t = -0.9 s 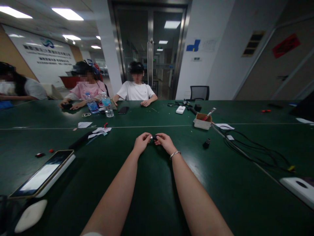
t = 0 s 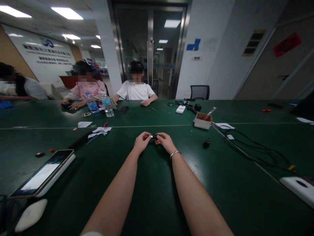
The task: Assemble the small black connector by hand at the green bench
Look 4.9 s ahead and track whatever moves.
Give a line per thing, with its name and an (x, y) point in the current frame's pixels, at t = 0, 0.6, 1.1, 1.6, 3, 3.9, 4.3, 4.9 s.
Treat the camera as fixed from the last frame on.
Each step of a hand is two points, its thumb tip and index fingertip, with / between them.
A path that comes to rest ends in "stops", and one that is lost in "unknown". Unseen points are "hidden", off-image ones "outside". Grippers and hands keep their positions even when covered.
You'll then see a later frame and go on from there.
left hand: (151, 137)/(151, 136) (150, 137)/(151, 136) (151, 136)/(151, 136) (151, 135)/(150, 139) (149, 133)/(149, 142) (150, 135)/(151, 140) (150, 134)/(150, 142) (148, 133)/(148, 143)

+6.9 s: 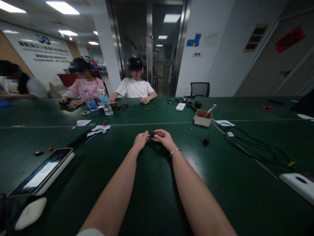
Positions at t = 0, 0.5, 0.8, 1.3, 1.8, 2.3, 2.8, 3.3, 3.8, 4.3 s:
left hand: (148, 130)/(148, 139) (145, 128)/(144, 136) (146, 129)/(146, 138) (149, 133)/(150, 132) (148, 131)/(148, 137) (150, 134)/(150, 131) stops

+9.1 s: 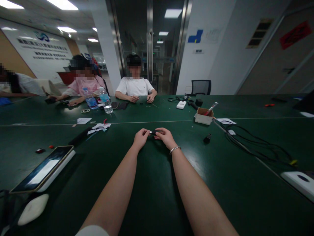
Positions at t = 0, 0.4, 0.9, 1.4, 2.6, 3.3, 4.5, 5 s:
small black connector with metal tip: (153, 133) (153, 133) (152, 133) (153, 133) (154, 136) (154, 136) (154, 136) (135, 141)
small black connector with metal tip: (208, 138) (208, 138) (208, 138) (208, 138) (208, 138) (208, 138) (208, 138) (186, 137)
left hand: (149, 131)/(150, 133) (149, 129)/(148, 136) (149, 130)/(149, 132) (149, 131)/(149, 131) (152, 132)/(151, 132) (150, 133)/(152, 130) (149, 129)/(148, 126) (163, 133)/(165, 131)
right hand: (155, 133)/(156, 130) (155, 134)/(155, 130) (154, 134)/(155, 131) (155, 135)/(156, 131) (152, 139)/(154, 137) (151, 139)/(155, 136) (151, 140)/(154, 136) (190, 117)/(192, 115)

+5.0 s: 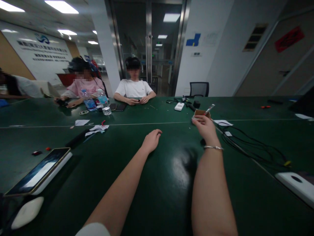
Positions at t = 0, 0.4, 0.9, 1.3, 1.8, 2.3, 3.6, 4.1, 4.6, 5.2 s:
small black connector with metal tip: (132, 143) (115, 147) (91, 153) (91, 154) (89, 156) stops
small black connector with metal tip: (184, 139) (169, 138) (154, 137) (154, 137) (153, 137) (154, 137) (151, 138) stops
left hand: (160, 135)/(162, 133) (121, 142)/(124, 141) (90, 148)/(91, 146) (90, 149)/(90, 147) (91, 151)/(88, 145) (152, 137)/(154, 133) (149, 136)/(149, 136) (149, 137)/(149, 136) (149, 136)/(149, 137) (148, 135)/(149, 138)

